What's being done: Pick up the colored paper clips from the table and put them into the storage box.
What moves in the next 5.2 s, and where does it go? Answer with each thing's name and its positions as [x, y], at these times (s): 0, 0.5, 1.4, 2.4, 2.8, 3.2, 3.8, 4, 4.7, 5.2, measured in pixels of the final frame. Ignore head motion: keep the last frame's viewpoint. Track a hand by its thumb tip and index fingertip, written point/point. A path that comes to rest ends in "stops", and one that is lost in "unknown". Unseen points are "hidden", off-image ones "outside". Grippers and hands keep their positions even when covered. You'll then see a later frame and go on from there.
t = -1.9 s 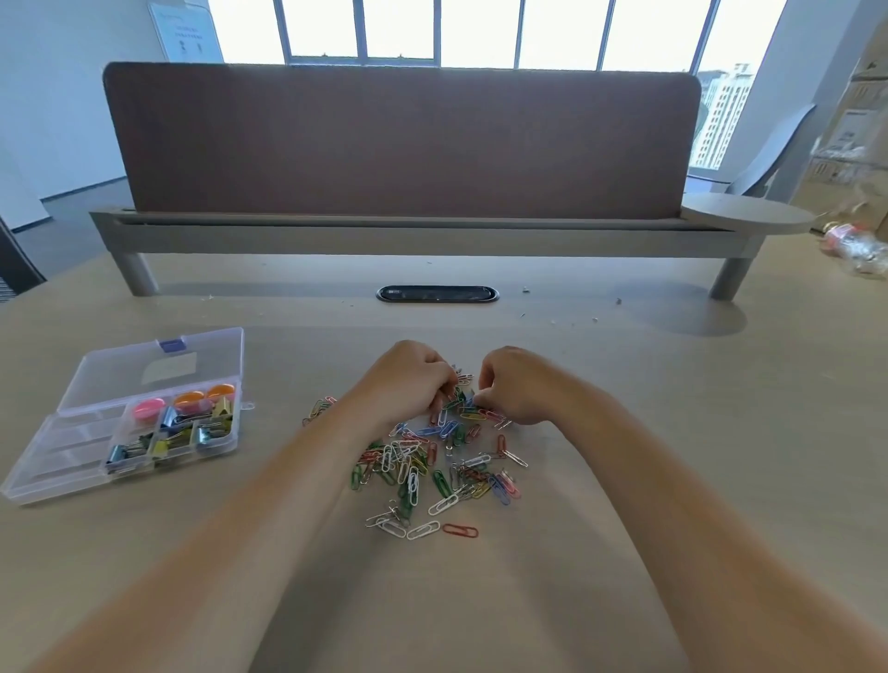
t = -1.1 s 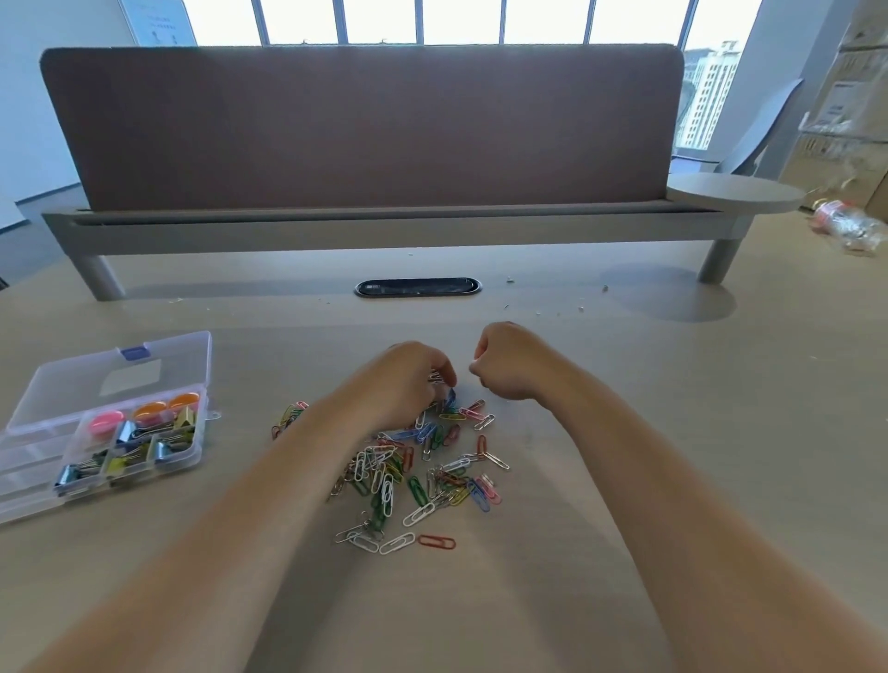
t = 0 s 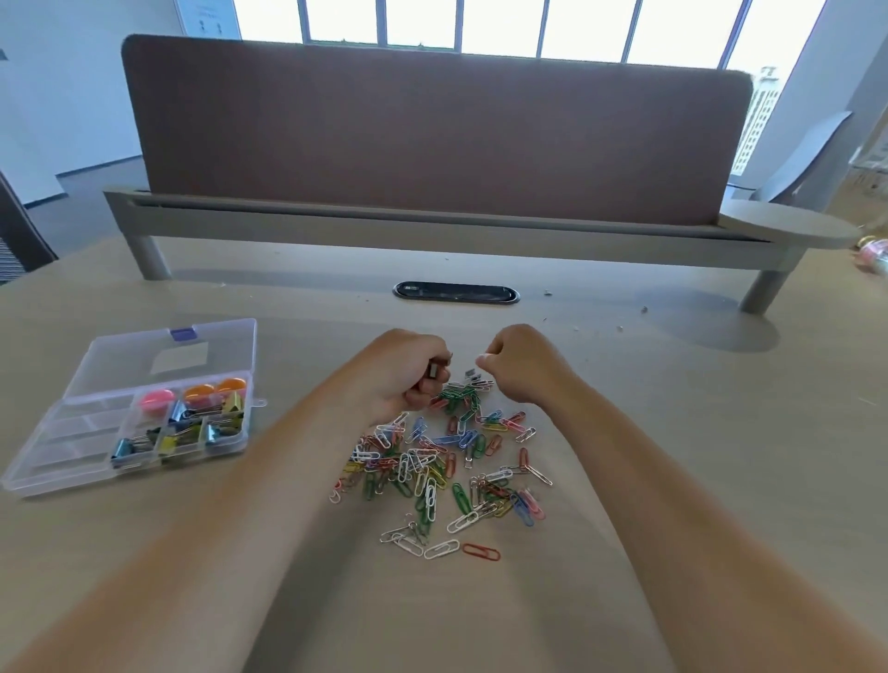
small dark binder clips: [433, 370] [418, 370] [367, 364] [332, 412] [295, 422] hidden hidden hidden hidden hidden
small dark binder clips: hidden hidden [449, 366] [446, 410] [401, 401] hidden hidden hidden hidden [393, 416]
left hand: [443, 360]/[444, 362] [428, 360]/[430, 361] [377, 357]/[376, 363] [348, 410]/[354, 406] [310, 402]/[325, 411] [422, 438]/[431, 452] [465, 474]/[507, 490] [464, 476]/[504, 494] [433, 460]/[462, 470] [362, 454]/[377, 460]
right hand: [476, 356]/[490, 373] [467, 371]/[491, 377] [435, 351]/[441, 367] [427, 407]/[424, 415] [394, 398]/[378, 403] [474, 438]/[486, 460] [517, 513]/[518, 489] [511, 508]/[520, 503] [476, 441]/[491, 456] [410, 424]/[400, 444]

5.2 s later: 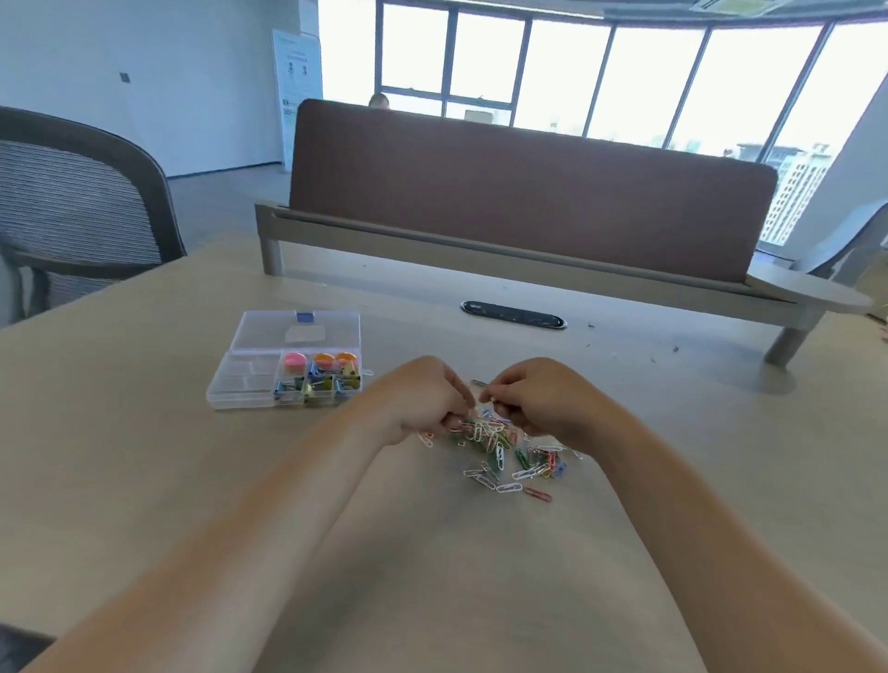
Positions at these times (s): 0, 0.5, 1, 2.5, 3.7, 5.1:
small dark binder clips: [481, 386] [354, 361] [324, 354] hidden hidden hidden
left hand: [458, 409]/[470, 412] [312, 350]/[320, 354] [292, 360]/[304, 356] [250, 333]/[273, 333] [254, 332]/[276, 335] [495, 397]/[493, 387]
right hand: [494, 393]/[484, 407] [343, 342]/[350, 362] [318, 338]/[318, 348] [291, 361]/[274, 352] [294, 345]/[279, 346] [512, 383]/[511, 367]

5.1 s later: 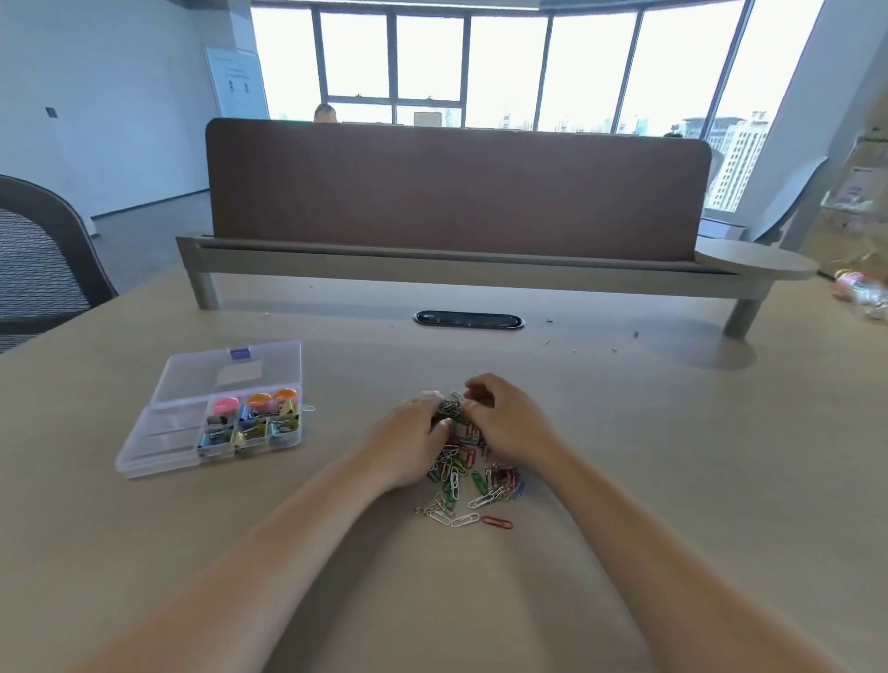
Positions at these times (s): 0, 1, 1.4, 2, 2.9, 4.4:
pile of colored paper clips: [461, 461] [472, 470] [485, 449] [480, 471] stops
left hand: [448, 417]/[447, 405] [508, 528]/[454, 423] [504, 465]/[490, 431] [457, 433]/[473, 418] [456, 499]/[446, 433] [456, 439]/[457, 438]
right hand: [465, 399]/[464, 381] [498, 439]/[500, 416] [491, 409]/[481, 403] [499, 418]/[483, 428] [481, 517]/[493, 424] [490, 456]/[482, 447]

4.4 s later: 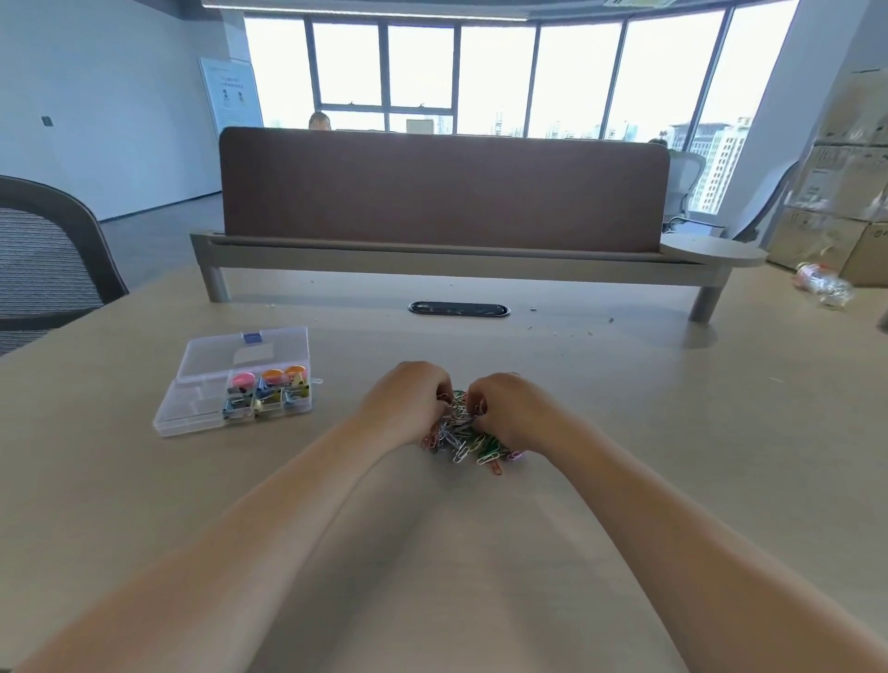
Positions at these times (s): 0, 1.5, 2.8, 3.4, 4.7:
pile of colored paper clips: [466, 436] [470, 415] stops
small bunch of colored paper clips: hidden [195, 384] [179, 412] [163, 412] [178, 419]
left hand: [446, 400]/[447, 399] [197, 373]/[200, 377] [167, 393]/[188, 387] [150, 393]/[171, 389] [152, 386]/[167, 391]
right hand: [476, 414]/[469, 408] [245, 375]/[253, 374] [205, 380]/[211, 378] [199, 385]/[203, 382] [189, 404]/[177, 394]

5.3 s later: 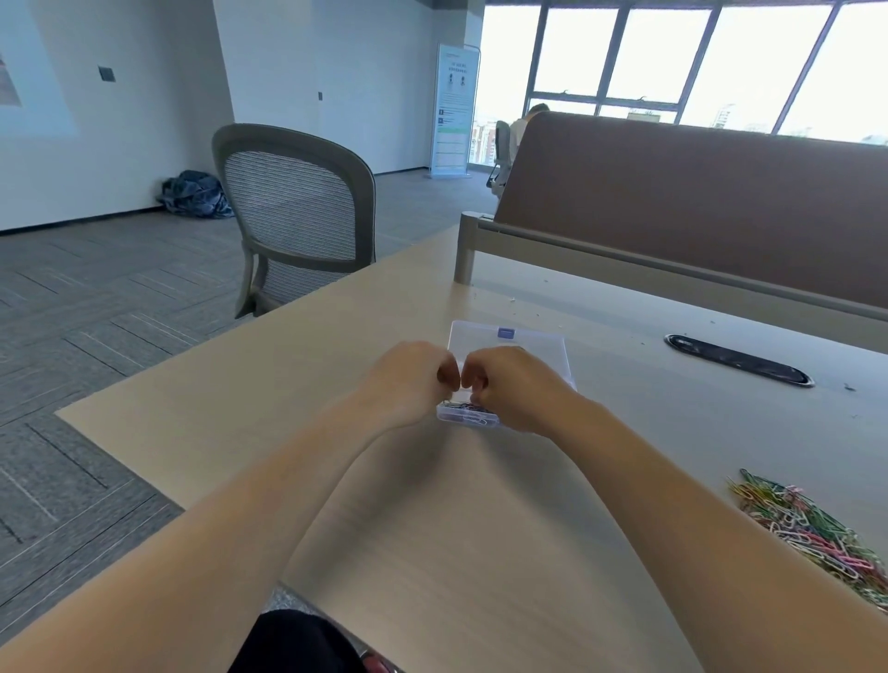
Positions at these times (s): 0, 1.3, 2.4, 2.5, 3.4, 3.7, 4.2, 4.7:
pile of colored paper clips: [809, 530] [809, 530] [825, 563] [828, 564] [819, 535] stops
small bunch of colored paper clips: hidden hidden hidden hidden [818, 501] [700, 445] [506, 357] [466, 363]
small bunch of colored paper clips: hidden hidden hidden hidden [808, 508] [728, 464] [547, 374] [492, 364]
left hand: [446, 379]/[458, 383] [787, 489]/[777, 489] [825, 516]/[813, 507] [826, 516]/[818, 504] [803, 495]/[784, 483] [700, 437]/[683, 435] [510, 357]/[502, 355] [468, 370]/[466, 365]
right hand: [476, 390]/[462, 382] [798, 502]/[795, 498] [841, 526]/[834, 514] [851, 528]/[841, 516] [823, 512]/[824, 508] [723, 452]/[730, 450] [540, 361]/[543, 358] [483, 350]/[483, 347]

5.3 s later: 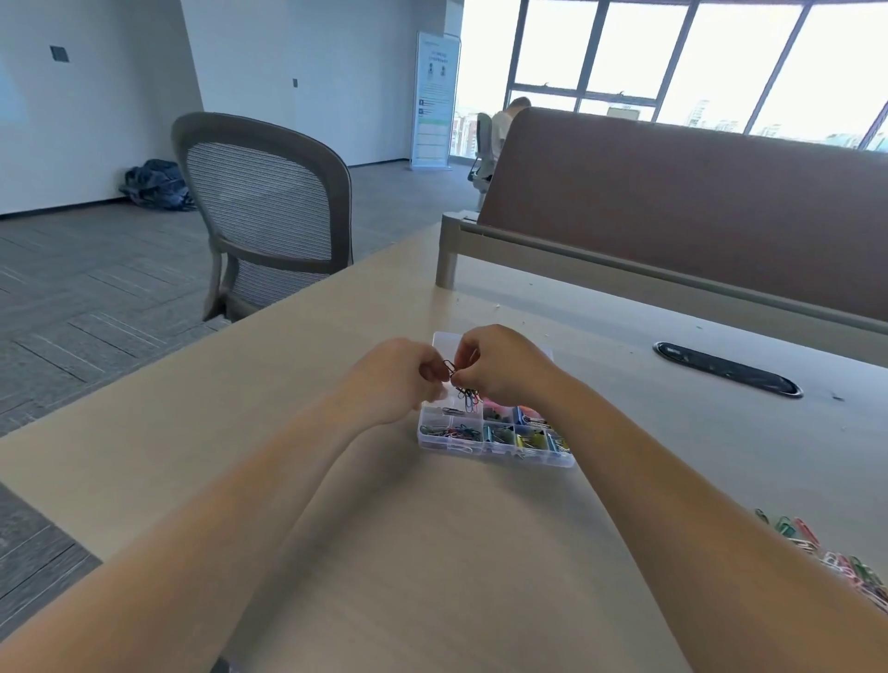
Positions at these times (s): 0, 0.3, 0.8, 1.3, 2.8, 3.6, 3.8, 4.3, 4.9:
pile of colored paper clips: [830, 558] [830, 558] [830, 558] [830, 558] [830, 558] [847, 611] [815, 593] [823, 603] [811, 592]
small bunch of colored paper clips: [444, 369] [442, 375] [432, 385] [434, 403] [453, 413] stops
small bunch of colored paper clips: [465, 391] [463, 397] [456, 403] [457, 415] stops
left hand: [440, 388]/[447, 382] [437, 383]/[441, 379] [424, 376]/[440, 381] [418, 376]/[439, 386] [740, 457]/[720, 465] [853, 599]/[836, 596] [838, 546]/[848, 553] [816, 575]/[819, 559] [833, 621]/[793, 573]
right hand: [453, 375]/[455, 370] [450, 380]/[450, 374] [446, 394]/[448, 387] [452, 393]/[443, 391] [753, 472]/[724, 475] outside [885, 568]/[855, 560] outside/[833, 558] [844, 622]/[845, 579]

